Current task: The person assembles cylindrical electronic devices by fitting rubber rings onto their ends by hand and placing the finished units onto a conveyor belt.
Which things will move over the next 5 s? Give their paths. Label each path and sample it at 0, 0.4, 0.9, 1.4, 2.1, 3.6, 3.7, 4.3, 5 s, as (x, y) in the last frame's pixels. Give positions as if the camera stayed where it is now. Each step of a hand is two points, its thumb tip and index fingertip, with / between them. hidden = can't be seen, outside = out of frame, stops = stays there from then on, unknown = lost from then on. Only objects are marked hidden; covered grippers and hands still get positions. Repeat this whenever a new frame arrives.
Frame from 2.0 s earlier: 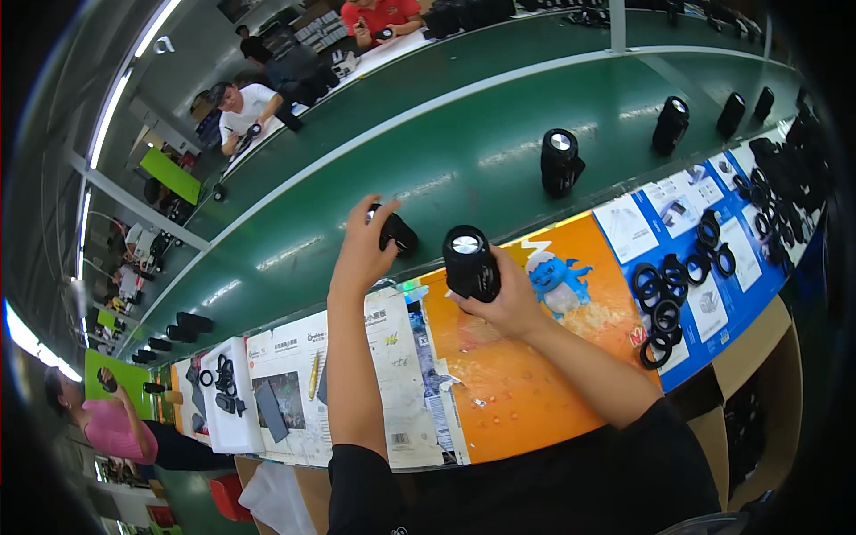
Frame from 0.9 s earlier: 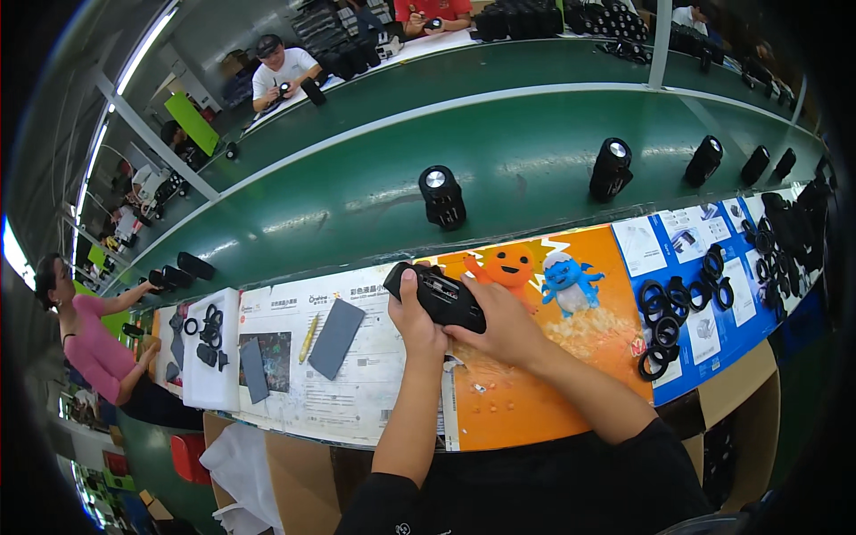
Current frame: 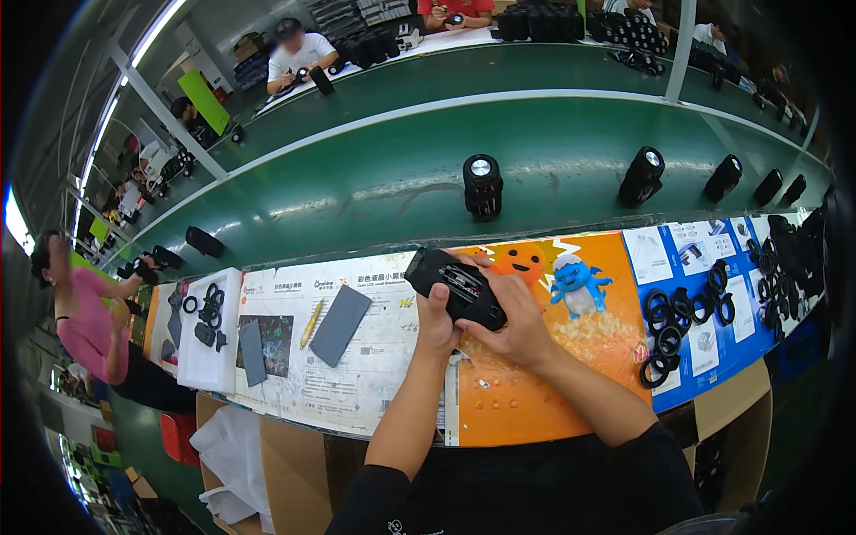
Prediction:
black cylindrical speaker: (456, 289) (459, 290) (467, 288) (468, 291) (465, 288) (459, 292) (473, 288) (473, 291) (482, 297)
black rubber ring: hidden hidden hidden hidden hidden hidden hidden (683, 282) (517, 262)
left hand: (440, 286)/(456, 252) (456, 285)/(461, 257) (469, 279)/(469, 258) (469, 280)/(471, 263) (455, 266)/(462, 261) (448, 270)/(458, 255) (457, 266)/(468, 253) (448, 262)/(476, 253) (485, 280)/(486, 260)
right hand: (464, 325)/(482, 267) (463, 326)/(483, 271) (470, 321)/(489, 269) (469, 323)/(492, 279) (542, 264)/(534, 285) (751, 269)/(731, 291) (714, 265)/(709, 261) (691, 277)/(694, 270) (523, 272)/(523, 263)

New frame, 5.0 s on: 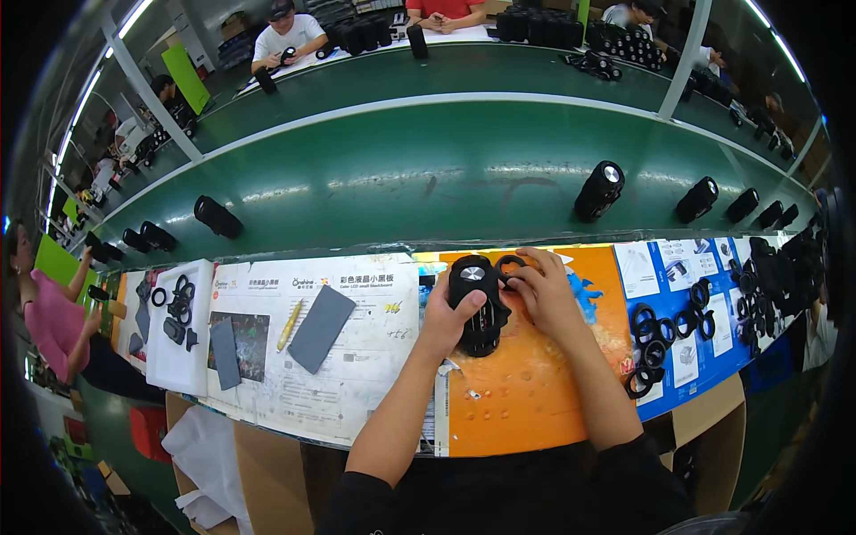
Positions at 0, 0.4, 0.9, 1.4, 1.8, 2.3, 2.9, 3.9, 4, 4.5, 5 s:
black cylindrical speaker: (476, 305) (489, 308) (493, 311) (495, 311) (497, 340) (467, 294) (465, 289) (467, 304) (465, 308) (463, 308) (459, 293)
left hand: (482, 288)/(481, 266) (506, 307)/(496, 271) (510, 313)/(501, 273) (513, 307)/(498, 262) (510, 328)/(504, 287) (450, 262)/(466, 253) (423, 259)/(452, 254) (486, 304)/(478, 275) (484, 307)/(477, 279) (479, 305)/(475, 280) (450, 272)/(470, 272)
right hand: (515, 280)/(516, 270) (533, 254)/(517, 258) (518, 290)/(505, 278) (522, 298)/(485, 285) (436, 301)/(442, 298) (467, 211)/(450, 220) (471, 245)/(452, 239) (477, 264)/(453, 235) (476, 271)/(447, 242) (470, 283)/(445, 247) (465, 247)/(441, 234)

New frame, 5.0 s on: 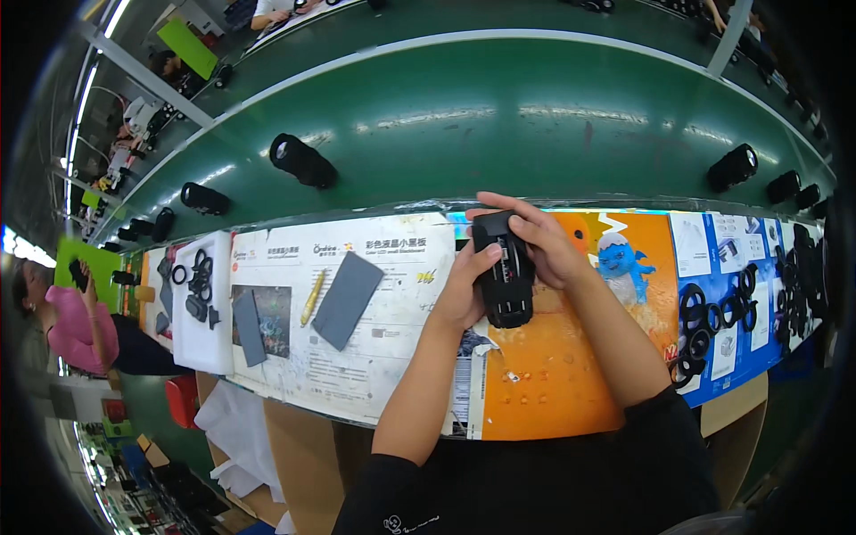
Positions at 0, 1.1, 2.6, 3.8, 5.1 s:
black cylindrical speaker: (503, 269) (496, 275) (492, 251) (539, 263) (548, 273)
left hand: (494, 246)/(516, 243) (488, 242)/(501, 234) (471, 226)/(461, 203) (484, 228)/(465, 199) (514, 238)/(475, 205)
right hand: (513, 219)/(484, 198) (516, 216)/(489, 205) (544, 189)/(535, 177) (539, 183)/(533, 171) (547, 181)/(553, 159)

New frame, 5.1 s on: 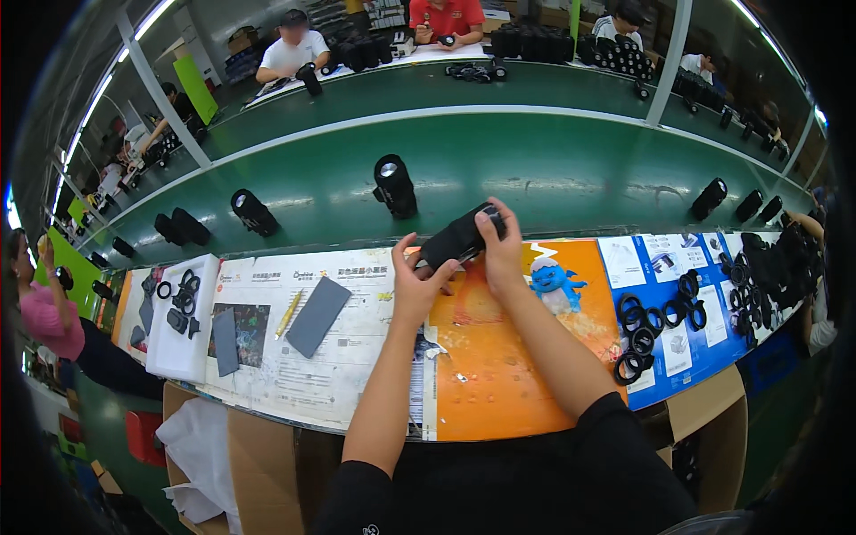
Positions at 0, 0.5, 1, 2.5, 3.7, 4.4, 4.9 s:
black cylindrical speaker: (459, 239) (511, 185) (571, 183) stops
black cylindrical speaker: (395, 186) (395, 186) (395, 186) (408, 273) (422, 276) (470, 281) (456, 280)
left hand: (454, 260)/(423, 238) (443, 252)/(438, 247) (441, 256)/(441, 252) (394, 251)/(397, 237) (430, 272)/(430, 243) (444, 279)/(442, 251) (421, 264)/(443, 240)
right hand: (479, 213)/(487, 199) (492, 176)/(516, 145) (414, 184)/(424, 146) (427, 321)/(441, 274) (436, 319)/(452, 274) (605, 303)/(597, 288) (591, 284)/(592, 275)

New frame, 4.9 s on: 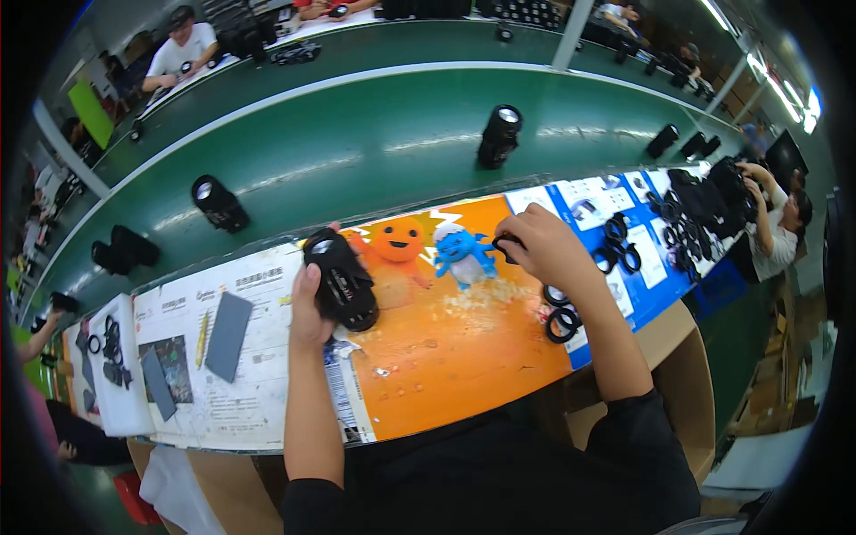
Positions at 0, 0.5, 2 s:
black cylindrical speaker: (341, 280) (342, 279) (357, 290)
black rubber ring: (510, 247) (438, 265) (350, 258)
left hand: (310, 261)/(334, 227) (301, 254)/(338, 232) (388, 285)/(367, 241)
right hand: (506, 246)/(506, 235) (453, 273)/(440, 253) (379, 267)/(348, 254)

